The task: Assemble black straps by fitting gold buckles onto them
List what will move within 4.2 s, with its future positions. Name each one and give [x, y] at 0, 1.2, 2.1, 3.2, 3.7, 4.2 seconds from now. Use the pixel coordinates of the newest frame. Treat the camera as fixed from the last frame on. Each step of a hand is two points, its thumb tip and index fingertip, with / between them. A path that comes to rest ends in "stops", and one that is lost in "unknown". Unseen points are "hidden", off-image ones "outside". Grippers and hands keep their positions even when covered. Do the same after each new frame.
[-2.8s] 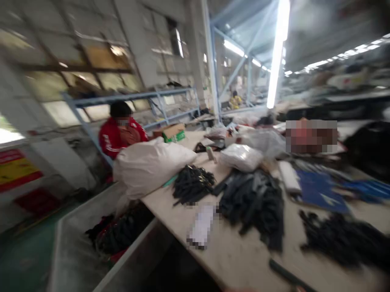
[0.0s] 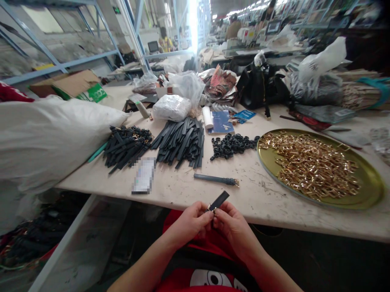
black strap: [214, 206] [219, 215] [212, 182] [215, 195] [213, 207] [211, 220]
gold buckle: [212, 209] [213, 214] hidden [213, 195] [217, 205] [222, 216]
small black keeper loop: hidden hidden [243, 157] [225, 191] hidden hidden
left hand: [214, 214]/[212, 216] [219, 218]/[209, 224] [215, 182]/[213, 189] [212, 198]/[215, 190] [210, 202]/[207, 193] [216, 221]/[218, 216]
right hand: [216, 208]/[216, 207] [218, 214]/[221, 216] [237, 159]/[240, 162] [223, 188]/[220, 198] unknown

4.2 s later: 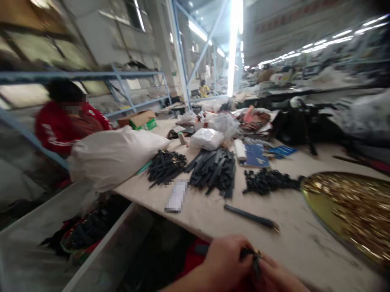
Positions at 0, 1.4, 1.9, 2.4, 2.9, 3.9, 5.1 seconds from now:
black strap: [247, 255] [257, 253] [262, 220] [255, 219] stops
gold buckle: [259, 254] [272, 264] hidden hidden hidden hidden [290, 229]
black strap: hidden hidden hidden hidden hidden [215, 216] [218, 208]
small black keeper loop: hidden hidden hidden hidden hidden [235, 184] [252, 265]
left hand: [252, 258]/[254, 255] [263, 259]/[260, 275] [260, 228]/[257, 223] [217, 178]/[216, 174] [214, 175]/[212, 176] [220, 204]/[222, 203] [221, 211]/[218, 203]
right hand: [255, 256]/[246, 261] [262, 254]/[253, 248] [277, 225]/[273, 223] [263, 220]/[258, 211] [267, 219]/[264, 208] [235, 184]/[234, 184] [251, 251]/[248, 249]

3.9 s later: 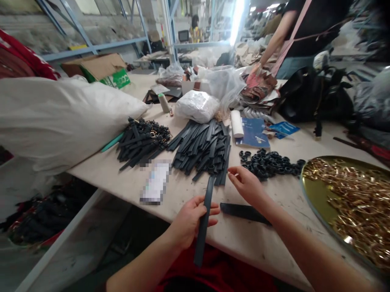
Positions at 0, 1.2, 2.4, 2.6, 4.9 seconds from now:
black strap: [204, 221] [212, 224] [233, 237] [240, 253] [247, 216]
small black keeper loop: [230, 173] outside [260, 230] [269, 244] hidden
left hand: [211, 205]/[214, 200] [217, 229]/[213, 217] [235, 245]/[238, 250] [241, 258]/[238, 270] [254, 220]/[249, 227]
right hand: [230, 174]/[228, 172] [254, 280]/[246, 267] [266, 228]/[261, 229] [278, 249]/[272, 238] [325, 185]/[325, 178]

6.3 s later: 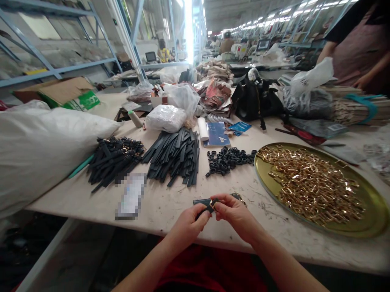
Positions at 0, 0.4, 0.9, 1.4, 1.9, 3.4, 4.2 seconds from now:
black strap: [207, 208] [213, 219] [218, 241] [221, 238] [213, 213] [218, 223] [212, 207]
gold buckle: [213, 204] [211, 219] [215, 245] [216, 237] [206, 213] hidden hidden
left hand: [209, 213]/[211, 221] [212, 226]/[213, 232] [218, 248]/[214, 256] [218, 243]/[213, 251] [214, 218]/[212, 214] [220, 230]/[218, 240] [209, 211]/[211, 219]
right hand: [214, 205]/[212, 201] [214, 221]/[213, 217] [223, 238]/[221, 246] [224, 237]/[222, 243] [222, 205]/[220, 218] [226, 217]/[214, 217] [220, 202]/[222, 207]

